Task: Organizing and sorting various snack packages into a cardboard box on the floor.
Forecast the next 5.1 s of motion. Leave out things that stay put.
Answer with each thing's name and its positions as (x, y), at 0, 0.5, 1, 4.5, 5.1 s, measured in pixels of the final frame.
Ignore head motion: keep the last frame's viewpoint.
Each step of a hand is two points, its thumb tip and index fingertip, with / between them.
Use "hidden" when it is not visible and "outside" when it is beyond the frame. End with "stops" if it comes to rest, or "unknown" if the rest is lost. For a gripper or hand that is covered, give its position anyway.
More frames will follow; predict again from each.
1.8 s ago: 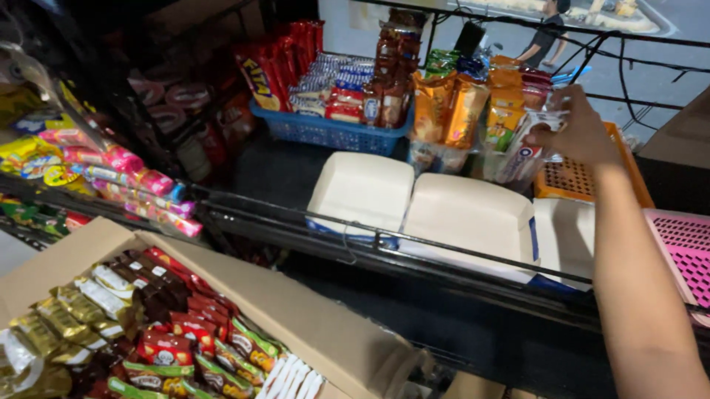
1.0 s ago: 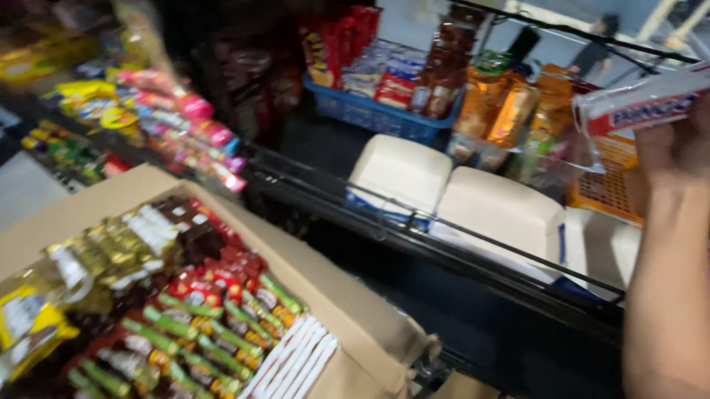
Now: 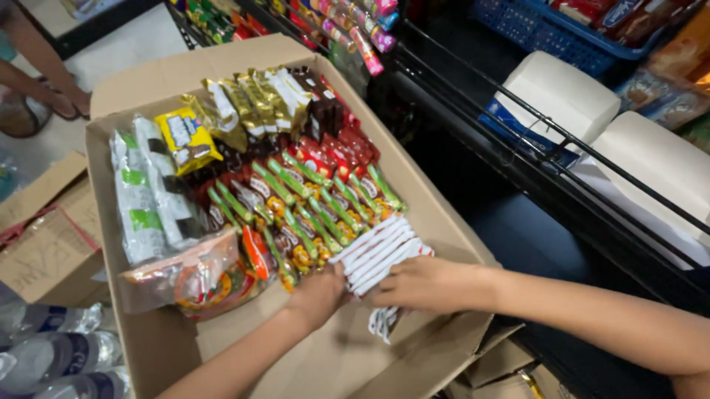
bunch of white and red snack packs: (388, 305) (385, 298) (379, 289) (387, 275) (385, 281)
bunch of green and orange snack packs: hidden hidden hidden outside (421, 281)
left hand: (350, 297)/(334, 270) (347, 301)/(334, 275) (363, 328)/(340, 316) (347, 297)/(332, 287) (373, 316)/(356, 310)
right hand: (404, 314)/(372, 304) (398, 296)/(388, 289) (405, 278)/(408, 279) outside (439, 287)/(411, 274)

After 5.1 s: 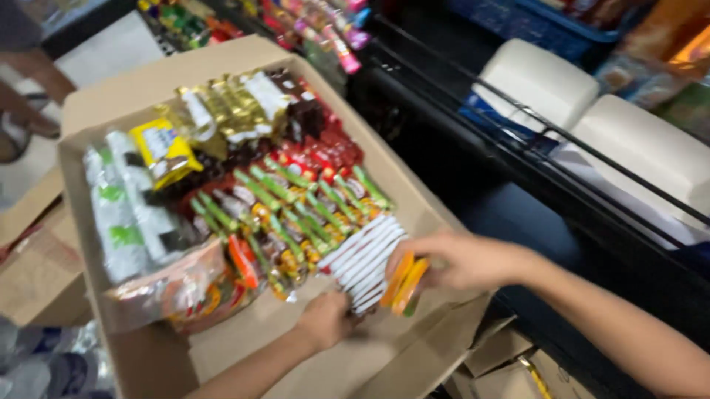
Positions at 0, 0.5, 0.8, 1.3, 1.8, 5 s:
bunch of green and orange snack packs: (404, 283) (386, 325) (397, 330) (382, 317) (393, 307) hidden
left hand: (362, 318)/(345, 314) (357, 317)/(345, 309) (361, 318)/(348, 311) (370, 356)/(345, 332) (360, 335)/(355, 330) unknown
right hand: (420, 289)/(392, 277) (396, 319)/(383, 314) (415, 308)/(414, 305) (399, 298)/(386, 291) (410, 284)/(410, 282) outside

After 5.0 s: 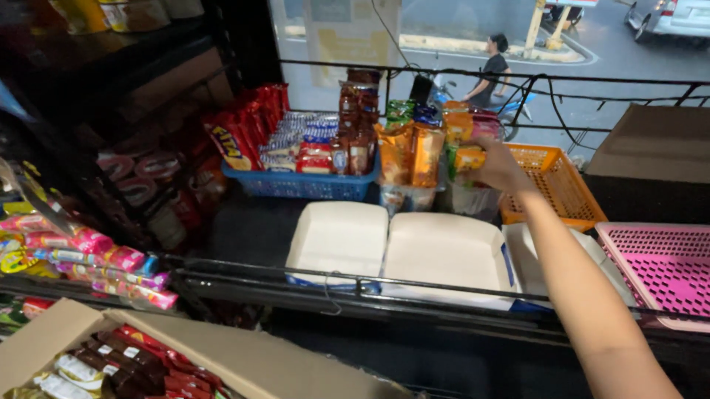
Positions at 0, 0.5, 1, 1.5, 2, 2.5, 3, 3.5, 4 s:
bunch of green and orange snack packs: (467, 162) (482, 145) (405, 235) outside outside outside outside outside outside
right hand: (460, 179)/(468, 138) (494, 141)/(508, 120) (431, 247)/(445, 202) outside outside outside outside outside outside

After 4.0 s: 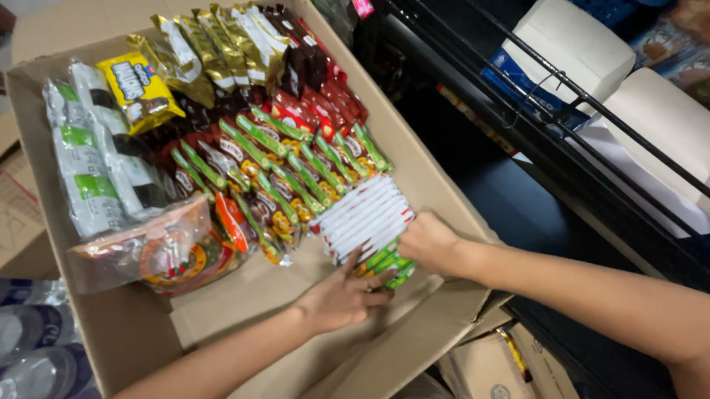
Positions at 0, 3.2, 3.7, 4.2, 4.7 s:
bunch of green and orange snack packs: (380, 259) hidden (396, 242) stops
bunch of green and orange snack packs: (397, 273) hidden (463, 228) (413, 269) (405, 270)
bunch of green and orange snack packs: hidden outside outside (497, 221) (426, 310)
right hand: (423, 258)/(426, 254) outside outside (512, 239)/(499, 193) (435, 308)/(418, 302)

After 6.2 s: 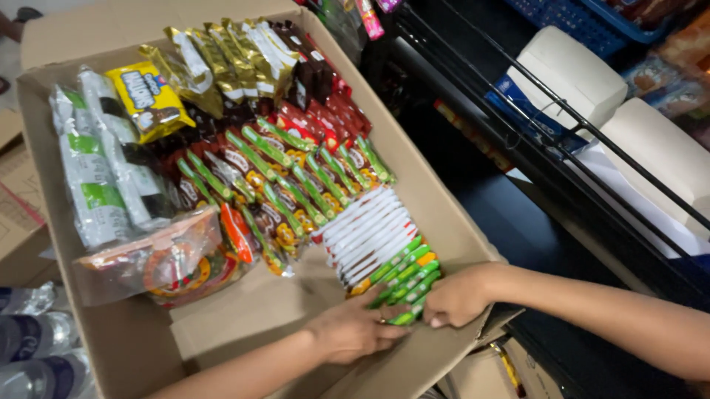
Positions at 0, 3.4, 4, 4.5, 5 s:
bunch of green and orange snack packs: (413, 306) (474, 280) (437, 287) (413, 295) (416, 295)
bunch of green and orange snack packs: hidden outside (434, 335) (411, 321) (420, 313)
right hand: (438, 324)/(436, 322) outside (445, 332)/(441, 325) (434, 318)/(439, 305) (450, 297)/(448, 297)

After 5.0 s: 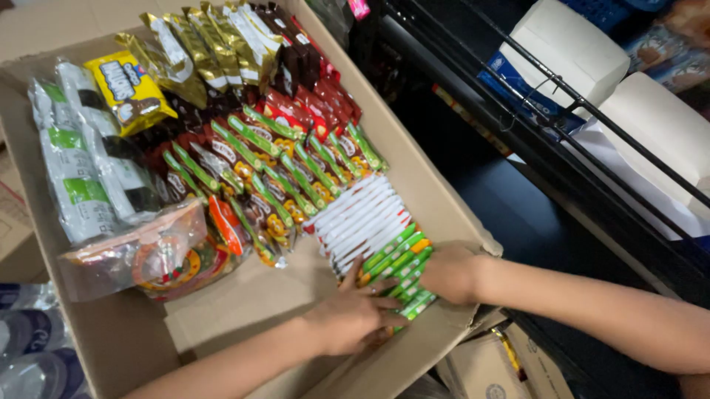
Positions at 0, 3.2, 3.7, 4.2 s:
bunch of green and orange snack packs: (409, 292) hidden hidden (485, 282)
bunch of green and orange snack packs: (417, 306) hidden hidden (496, 293)
right hand: (448, 288)/(447, 289) outside outside outside

